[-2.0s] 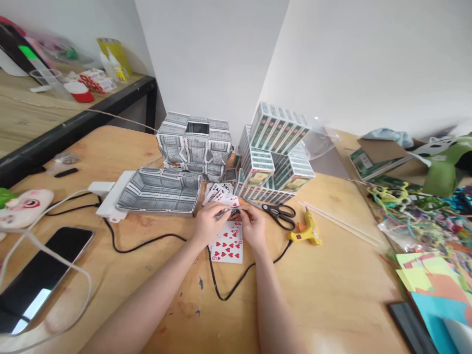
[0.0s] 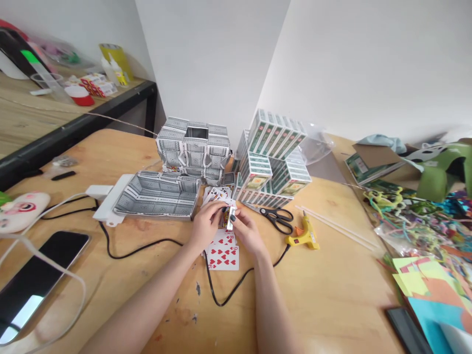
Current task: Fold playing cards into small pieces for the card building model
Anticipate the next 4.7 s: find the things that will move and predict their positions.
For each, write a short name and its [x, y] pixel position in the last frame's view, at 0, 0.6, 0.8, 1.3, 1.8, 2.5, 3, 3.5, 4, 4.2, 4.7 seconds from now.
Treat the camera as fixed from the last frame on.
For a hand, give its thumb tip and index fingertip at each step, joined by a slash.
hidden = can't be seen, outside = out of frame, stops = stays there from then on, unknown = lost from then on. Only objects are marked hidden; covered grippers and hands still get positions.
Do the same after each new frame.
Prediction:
small folded playing card piece: [229, 216] [235, 209] [238, 211] [238, 212] [234, 214] [232, 215] [230, 213] [231, 215] [236, 213] [236, 214] [235, 211]
left hand: [221, 211]/[228, 206] [216, 210]/[220, 204] [216, 209]/[218, 204] [229, 218]/[228, 213] [229, 225]/[230, 226] [224, 226]/[227, 227] [224, 228]/[226, 229] [225, 230]/[227, 231] [227, 216]/[228, 213] [232, 219]/[232, 212] [231, 219]/[228, 204]
right hand: [234, 219]/[233, 219] [245, 211]/[243, 213] [251, 210]/[248, 211] [251, 211]/[249, 210] [240, 215]/[239, 206] [237, 215]/[235, 205] [232, 218]/[234, 209] [234, 218]/[234, 206] [234, 222]/[247, 200] [229, 226]/[239, 205] [237, 218]/[243, 201]

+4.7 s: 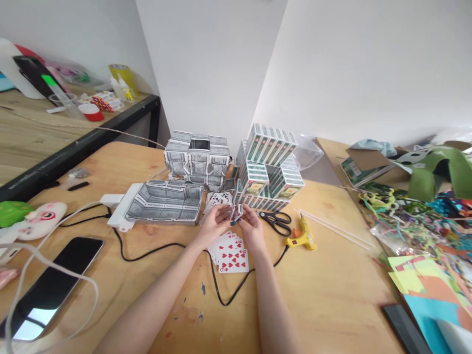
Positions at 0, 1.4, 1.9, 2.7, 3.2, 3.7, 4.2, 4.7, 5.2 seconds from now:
small folded playing card piece: [236, 214] [232, 215] [232, 215] [232, 216] [233, 213] [228, 216] [187, 207] hidden hidden
two of hearts playing card: hidden hidden hidden hidden hidden hidden [215, 219] [212, 221] [230, 216]
right hand: [239, 221]/[243, 205] [240, 217]/[234, 216] [240, 216]/[234, 216] [235, 219]/[231, 215] [239, 216]/[235, 213] [232, 220]/[230, 226] [240, 214]/[236, 221] [215, 230]/[225, 211] [231, 220]/[234, 226]

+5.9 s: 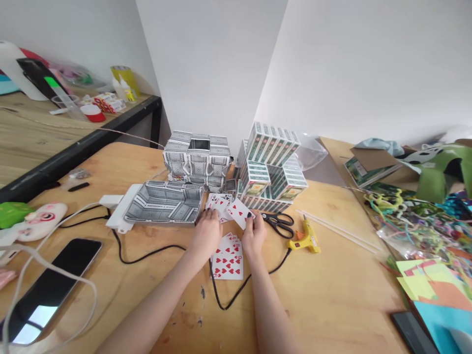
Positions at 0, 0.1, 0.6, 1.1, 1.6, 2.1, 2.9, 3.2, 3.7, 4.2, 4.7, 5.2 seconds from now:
two of hearts playing card: [238, 213] [238, 214] [240, 207] [233, 216] [231, 218] [233, 218] stops
red hearts playing card: [220, 213] [220, 213] [218, 207] [222, 210] [242, 216] [242, 215] [241, 216] [241, 216] [241, 217] stops
left hand: [217, 221]/[216, 211] [215, 219]/[216, 209] [237, 227]/[240, 214] [218, 213]/[217, 200] [228, 220]/[228, 220] [227, 217]/[228, 218] [227, 218]/[228, 218] [226, 218]/[227, 219] [227, 220]/[228, 220] [225, 216]/[229, 215] [228, 218]/[231, 213] [231, 219]/[233, 214]
right hand: [251, 217]/[247, 215] [249, 217]/[245, 214] [244, 217]/[240, 213] [237, 219]/[236, 218] [239, 219]/[240, 215] [242, 216]/[238, 216] [240, 218]/[237, 219] stops

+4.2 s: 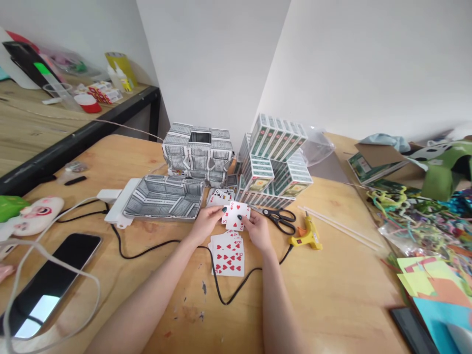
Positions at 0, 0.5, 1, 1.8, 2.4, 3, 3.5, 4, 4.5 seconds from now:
left hand: [227, 212]/[230, 211] [230, 214]/[233, 209] [233, 215]/[234, 210] [234, 214]/[232, 213] [232, 212]/[230, 213] [226, 211]/[225, 218] [228, 209]/[225, 218] [235, 217]/[226, 226] [234, 218]/[223, 226]

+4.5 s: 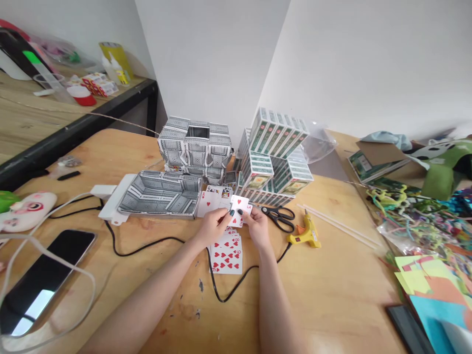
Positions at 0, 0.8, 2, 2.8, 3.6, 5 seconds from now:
left hand: [231, 215]/[221, 224] [229, 213]/[217, 226] [231, 216]/[227, 225] [231, 215]/[231, 221] stops

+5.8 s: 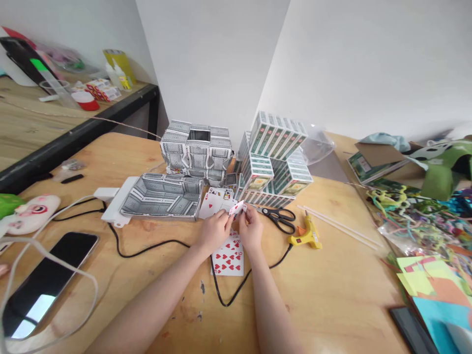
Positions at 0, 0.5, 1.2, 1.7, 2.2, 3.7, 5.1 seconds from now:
two of hearts playing card: [236, 208] [238, 209] [233, 207] [233, 210] [234, 214] [233, 216] [230, 220]
left hand: [232, 218]/[230, 224] [234, 219]/[231, 226] [230, 215]/[229, 223] [230, 212]/[224, 224] [233, 214]/[224, 227] [228, 211]/[229, 199] [223, 212]/[227, 211]
right hand: [244, 214]/[242, 205] [245, 214]/[243, 209] [242, 214]/[238, 210] [251, 207]/[241, 206] [243, 210]/[235, 213] [243, 213]/[242, 204] [240, 216]/[239, 214]

